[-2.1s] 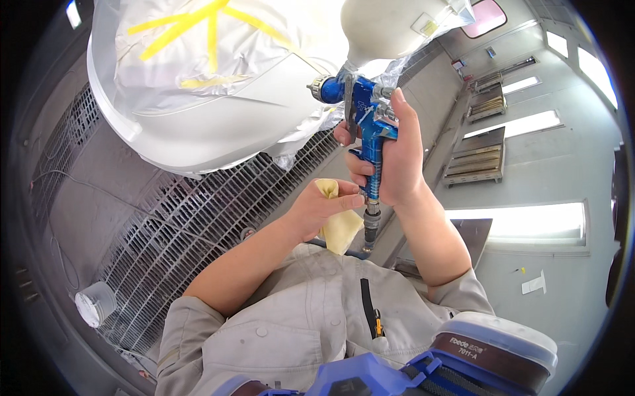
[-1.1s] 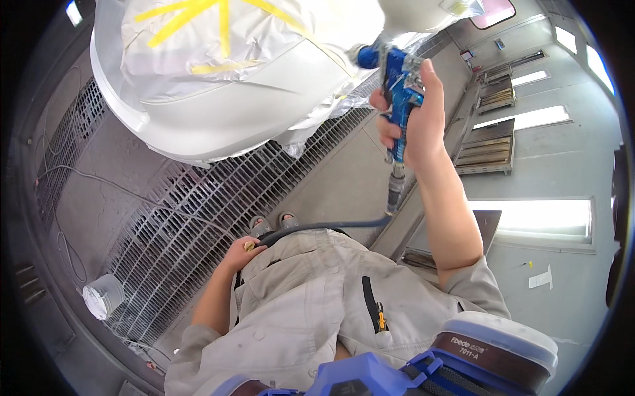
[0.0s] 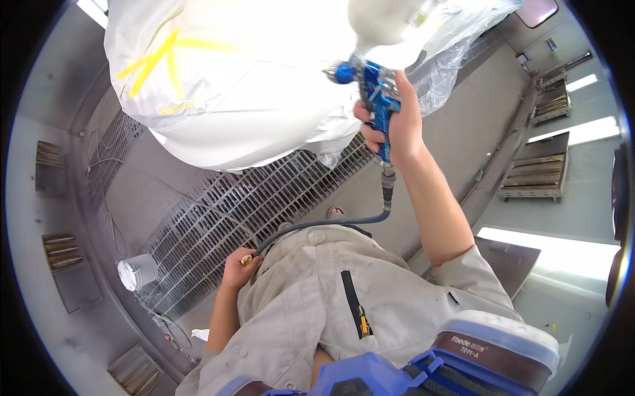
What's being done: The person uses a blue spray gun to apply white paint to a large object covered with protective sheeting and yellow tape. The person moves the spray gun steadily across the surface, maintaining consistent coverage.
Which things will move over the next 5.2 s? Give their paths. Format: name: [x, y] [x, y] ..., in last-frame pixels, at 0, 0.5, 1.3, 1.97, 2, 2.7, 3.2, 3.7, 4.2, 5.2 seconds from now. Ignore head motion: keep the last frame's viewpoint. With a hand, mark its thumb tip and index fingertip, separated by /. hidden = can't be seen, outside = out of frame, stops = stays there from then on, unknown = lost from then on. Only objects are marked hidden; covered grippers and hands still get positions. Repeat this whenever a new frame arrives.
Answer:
blue spray gun with white cup: [375, 81] [414, 109] [427, 118] [419, 137] [418, 137] [421, 136] [388, 131] [341, 142] [327, 167] [374, 142]
yellow cloth: [246, 259] [259, 270] [276, 263] [287, 259] [289, 259] [323, 234] [358, 222] [270, 228] [230, 257] hidden
dark gray air hose: [317, 222] [342, 223] [358, 219] [360, 231] [360, 231] [376, 230] [384, 243] [301, 262] [293, 261] [318, 234]
left hand: [260, 258]/[258, 256] [273, 268]/[269, 265] [291, 262]/[286, 259] [296, 263]/[293, 259] [297, 263]/[294, 258] [341, 235]/[334, 236] [378, 208]/[375, 204] [289, 214]/[284, 218] [231, 263]/[231, 247] [244, 272]/[239, 274]
right hand: [400, 72]/[363, 99] [435, 108]/[402, 126] [443, 119]/[415, 132] [438, 134]/[409, 149] [438, 135]/[409, 151] [441, 137]/[409, 154] [413, 130]/[375, 150] [373, 144]/[325, 160] [358, 173]/[307, 181] [400, 146]/[356, 166]

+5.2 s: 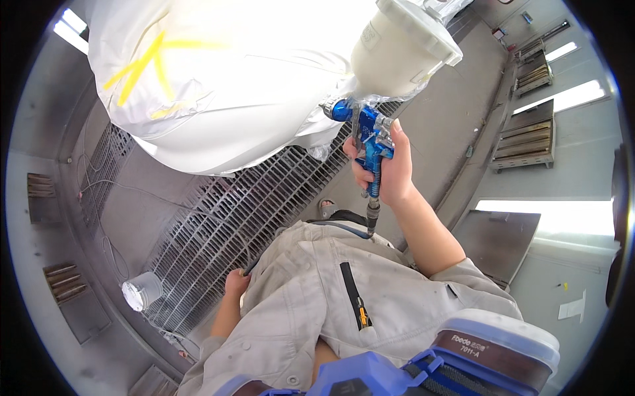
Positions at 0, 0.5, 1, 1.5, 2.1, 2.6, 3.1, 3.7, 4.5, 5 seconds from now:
blue spray gun with white cup: [370, 119] [400, 102] [392, 104] [389, 107] [378, 114] [337, 133] [326, 173] [335, 186] [363, 164] [390, 120]
yellow cloth: hidden hidden hidden hidden hidden [261, 315] [231, 311] hidden hidden hidden
dark gray air hose: [322, 223] [326, 208] [329, 212] [330, 214] [315, 221] [294, 236] [271, 250] [267, 252] [288, 240] [308, 218]
left hand: [251, 274]/[245, 276] [274, 277]/[272, 279] [284, 281]/[277, 285] [286, 287]/[284, 287] [276, 284]/[272, 285] [263, 290]/[261, 290] [238, 288]/[236, 289] [231, 284]/[228, 284] [243, 278]/[240, 275] [250, 274]/[249, 272]
right hand: [397, 120]/[356, 145] [426, 106]/[385, 121] [419, 103]/[378, 126] [416, 106]/[375, 131] [407, 114]/[362, 138] [368, 130]/[323, 158] [354, 181]/[310, 192] [362, 196]/[317, 203] [389, 173]/[343, 184] [415, 124]/[372, 143]

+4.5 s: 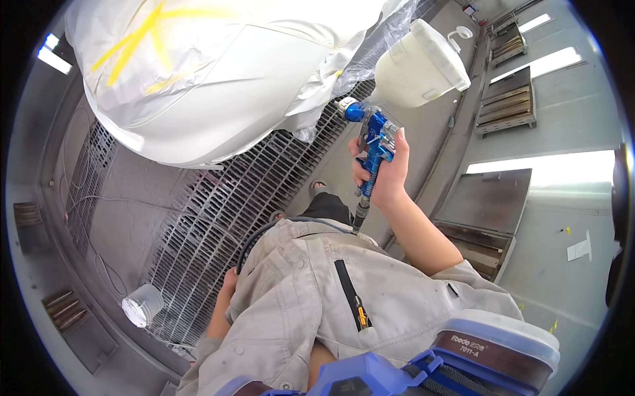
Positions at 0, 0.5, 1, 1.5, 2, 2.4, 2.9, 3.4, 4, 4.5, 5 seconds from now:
blue spray gun with white cup: [377, 123] [396, 82] [398, 74] [395, 73] [400, 73] [411, 72] [405, 68] [404, 69] [412, 74] [411, 75] [405, 80]
yellow cloth: hidden hidden hidden [281, 296] [286, 291] [278, 287] [282, 287] [283, 291] [279, 290] [280, 290] [268, 290]
dark gray air hose: [296, 219] [316, 191] [325, 186] [327, 189] [332, 187] [331, 181] [330, 180] [334, 181] [335, 182] [332, 183] [320, 189]
left hand: [247, 271]/[243, 269] [256, 264]/[254, 263] [274, 265]/[272, 263] [282, 265]/[278, 269] [289, 263]/[284, 265] [284, 256]/[277, 261] [285, 259]/[280, 265] [286, 261]/[283, 268] [285, 259]/[278, 265] [285, 260]/[279, 263] [273, 260]/[270, 262]
right hand: [403, 128]/[359, 144] [420, 85]/[381, 104] [419, 76]/[387, 94] [417, 73]/[386, 94] [421, 73]/[392, 94] [432, 75]/[401, 92] [426, 70]/[395, 86] [424, 70]/[395, 89] [431, 75]/[401, 92] [429, 76]/[400, 93] [426, 82]/[394, 95]

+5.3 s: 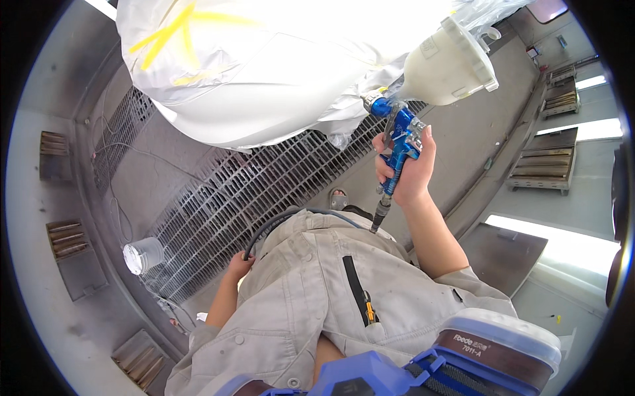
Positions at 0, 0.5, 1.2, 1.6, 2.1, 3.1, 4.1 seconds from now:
blue spray gun with white cup: [403, 120] [354, 128] [296, 149] [322, 155] [331, 158] [354, 160] [422, 120]
dark gray air hose: [302, 209] [278, 219] [264, 229] [257, 233] [257, 232] [278, 223] [316, 199]
left hand: [254, 257]/[250, 259] [250, 263]/[248, 262] [250, 271]/[247, 267] [241, 268]/[239, 267] [241, 268]/[239, 268] [243, 257]/[240, 258] [257, 243]/[252, 247]
right hand: [428, 125]/[385, 138] [385, 133]/[335, 148] [319, 152]/[291, 167] [347, 160]/[308, 172] [356, 163]/[319, 166] [379, 169]/[336, 175] [445, 129]/[401, 137]

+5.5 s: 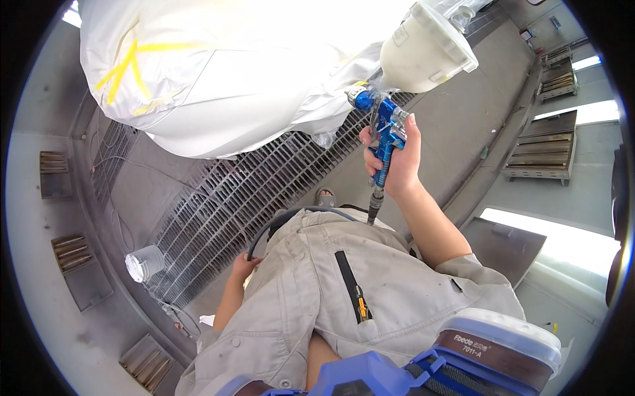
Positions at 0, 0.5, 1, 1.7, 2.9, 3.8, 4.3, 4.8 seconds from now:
blue spray gun with white cup: [386, 109] [394, 111] [394, 110] [401, 115] [397, 115] [348, 154] [320, 188] [309, 199]
yellow cloth: [247, 281] [246, 275] [247, 277] [247, 275] [241, 270] [220, 279] [216, 279] [213, 280]
dark gray air hose: [302, 208] [303, 204] [302, 205] [302, 206] [297, 204] [257, 226] [244, 236] [242, 241]
left hand: [261, 259]/[253, 260] [258, 251]/[252, 255] [259, 253]/[251, 258] [258, 253]/[250, 258] [253, 249]/[248, 250] [230, 261]/[229, 260] [219, 261]/[219, 262] [223, 262]/[220, 265]
right hand: [411, 114]/[372, 129] [420, 116]/[379, 134] [419, 115]/[378, 131] [426, 121]/[383, 128] [422, 121]/[379, 126] [376, 163]/[329, 169] [347, 201]/[303, 202] [332, 209]/[293, 208]

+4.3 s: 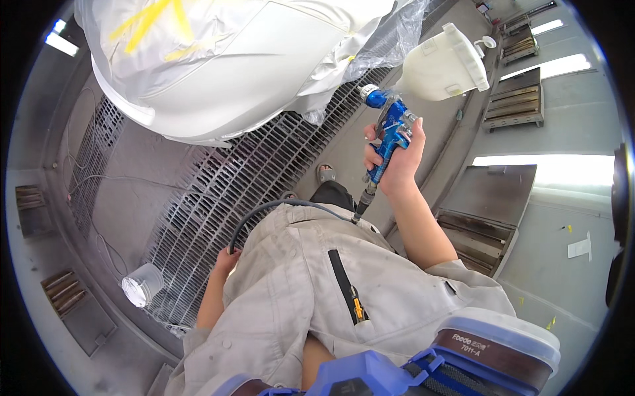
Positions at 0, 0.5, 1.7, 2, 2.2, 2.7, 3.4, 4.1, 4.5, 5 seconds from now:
blue spray gun with white cup: [395, 112] [387, 122] [380, 139] [385, 135] [386, 129] [404, 88] [421, 55] [407, 49] [408, 49] [418, 51]
yellow cloth: [240, 273] [234, 276] hidden hidden hidden hidden [262, 243] [273, 263] [275, 262] [269, 258]
dark gray air hose: [284, 201] [280, 210] [282, 218] [284, 215] [288, 210] [304, 180] [328, 151] [327, 157] [331, 155] [333, 152]
left hand: [239, 252]/[239, 253] [243, 253]/[240, 257] [244, 259]/[242, 264] [243, 257]/[241, 262] [244, 255]/[242, 259] [249, 237]/[247, 240] [270, 223]/[263, 226] [275, 240]/[271, 237] [279, 242]/[276, 238] [274, 236]/[271, 232]
right hand: [421, 118]/[377, 129] [411, 127]/[369, 136] [402, 145]/[361, 155] [407, 142]/[366, 152] [410, 136]/[368, 147] [426, 94]/[386, 106] [442, 60]/[408, 72] [427, 53]/[398, 67] [428, 51]/[399, 64] [437, 55]/[408, 65]

